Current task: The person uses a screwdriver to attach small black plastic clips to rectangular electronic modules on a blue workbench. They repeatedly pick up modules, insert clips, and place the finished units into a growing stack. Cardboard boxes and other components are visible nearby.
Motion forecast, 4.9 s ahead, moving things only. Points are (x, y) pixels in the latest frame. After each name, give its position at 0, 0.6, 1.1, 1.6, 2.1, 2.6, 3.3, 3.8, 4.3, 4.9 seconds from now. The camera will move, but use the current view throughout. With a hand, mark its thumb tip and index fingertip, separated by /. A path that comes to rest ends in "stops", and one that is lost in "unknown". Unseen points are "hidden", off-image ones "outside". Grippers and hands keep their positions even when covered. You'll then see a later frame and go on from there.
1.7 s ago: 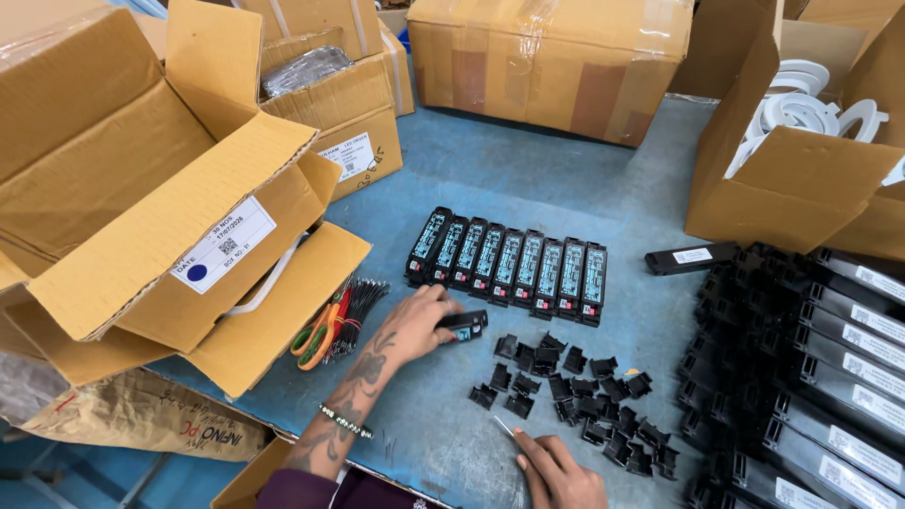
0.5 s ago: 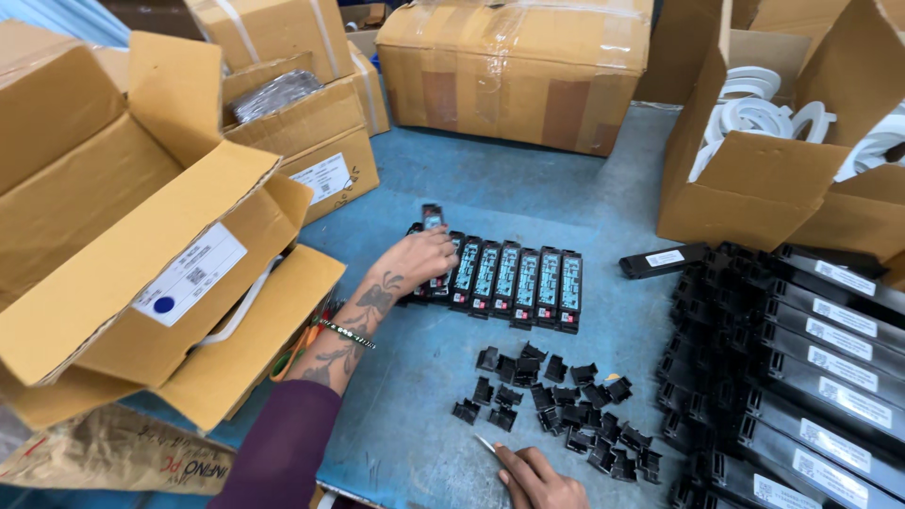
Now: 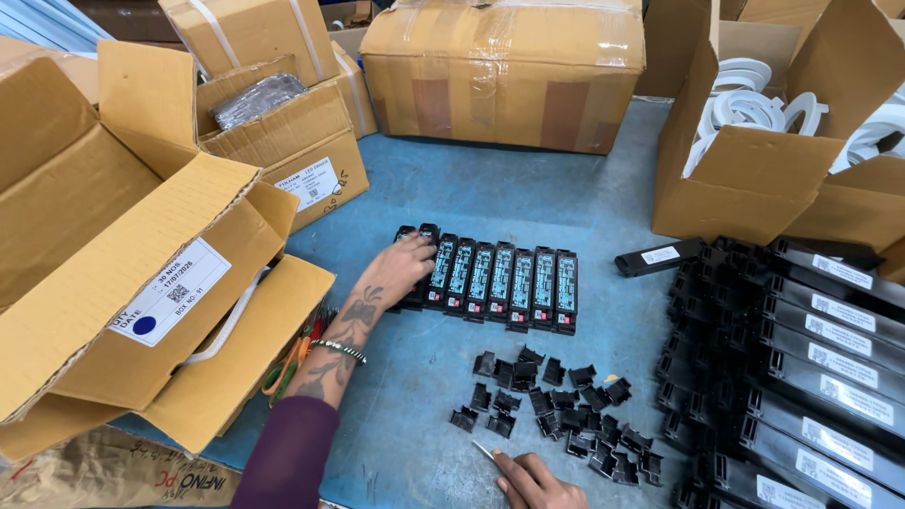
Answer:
green-handled screwdriver: (499, 464) (506, 465) (547, 464) (567, 462) stops
bunch of four black modules: hidden hidden hidden (849, 355) (849, 355) (856, 346) (869, 347) (655, 420) (493, 450) (452, 433)
left hand: (416, 275)/(431, 264) (429, 286)/(417, 250) (486, 400)/(464, 357) (511, 411)/(494, 370) (508, 414)/(501, 385) (509, 419)/(501, 391) (506, 416)/(498, 384) outside/(532, 403) outside/(458, 395) outside/(447, 379)
right hand: (500, 481)/(495, 452) (505, 478)/(503, 454) (548, 483)/(548, 459) (842, 417)/(863, 305) (833, 419)/(838, 299) (851, 422)/(802, 271) (847, 409)/(829, 261) outside/(654, 390) outside/(497, 419) outside/(452, 429)

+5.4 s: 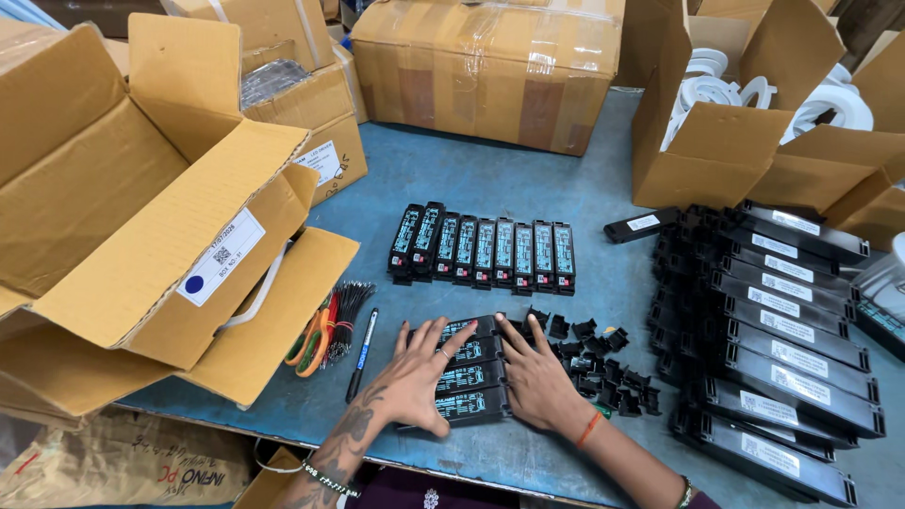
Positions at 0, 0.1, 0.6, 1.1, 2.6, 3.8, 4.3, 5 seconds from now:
green-handled screwdriver: (583, 400) (583, 400) hidden hidden (558, 396) (556, 417) (556, 411) (549, 409)
bunch of four black modules: (461, 370) (461, 369) (458, 369) (452, 366) (448, 387) (451, 363) stops
left hand: (439, 432)/(470, 319) (438, 429)/(468, 317) (443, 428)/(464, 317) (452, 421)/(448, 316) (439, 452)/(456, 338) (512, 356)/(483, 323) (506, 357)/(477, 324) (508, 353)/(470, 321)
right hand: (500, 382)/(487, 347) (506, 380)/(497, 348) (506, 368)/(508, 318) (508, 363)/(503, 328) (540, 402)/(540, 362) (567, 437)/(558, 407) (567, 441)/(542, 401) (542, 426)/(536, 387)

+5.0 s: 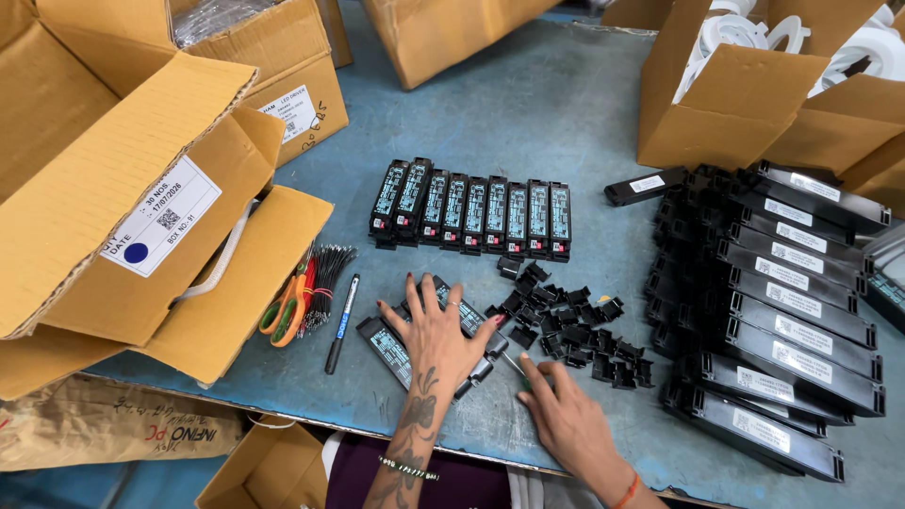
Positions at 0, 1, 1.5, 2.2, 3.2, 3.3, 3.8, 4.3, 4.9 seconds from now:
green-handled screwdriver: (534, 382) (541, 347) (522, 391) (526, 361) (507, 388) (509, 374) (543, 386) (485, 407) (486, 396)
left hand: (494, 322)/(455, 288) (483, 308)/(458, 285) (482, 308)/(458, 281) (474, 307)/(451, 280) (464, 324)/(434, 284) (464, 323)/(434, 283) (446, 322)/(415, 283) (445, 330)/(415, 293) (444, 331)/(415, 294)
right hand: (526, 397)/(522, 358) (548, 366)/(528, 348) (522, 407)/(500, 379) (529, 371)/(510, 363) (517, 405)/(485, 383) (514, 391)/(490, 384) (540, 399)/(518, 382) (494, 428)/(468, 402) (495, 415)/(467, 398)

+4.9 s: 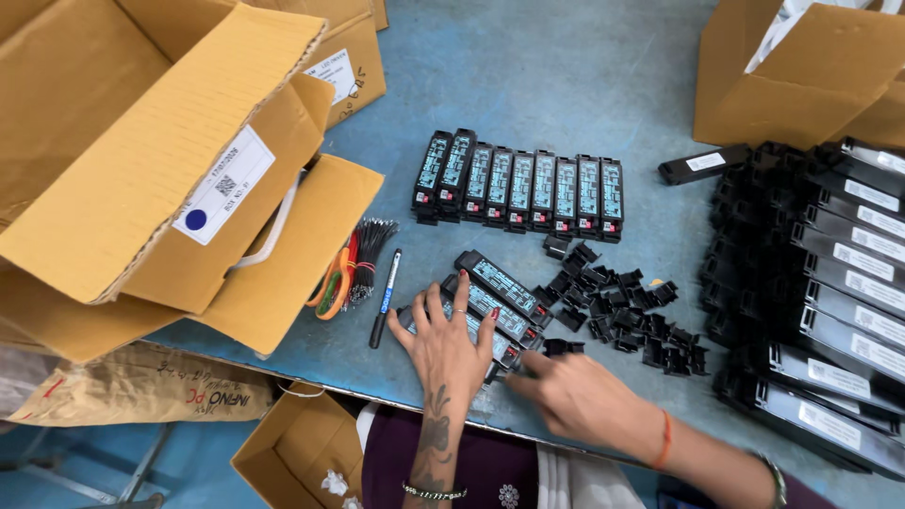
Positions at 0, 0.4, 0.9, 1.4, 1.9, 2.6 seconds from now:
green-handled screwdriver: (534, 382) (535, 389) (542, 373) (534, 388) (533, 387) (600, 321)
left hand: (490, 312)/(460, 272) (492, 313)/(462, 273) (481, 307)/(455, 273) (460, 331)/(457, 294) (466, 317)/(469, 281) (440, 400)/(504, 292)
right hand: (545, 401)/(514, 382) (541, 410)/(510, 384) (547, 385)/(525, 375) (542, 392)/(521, 362) (535, 402)/(526, 377) (581, 338)/(602, 314)

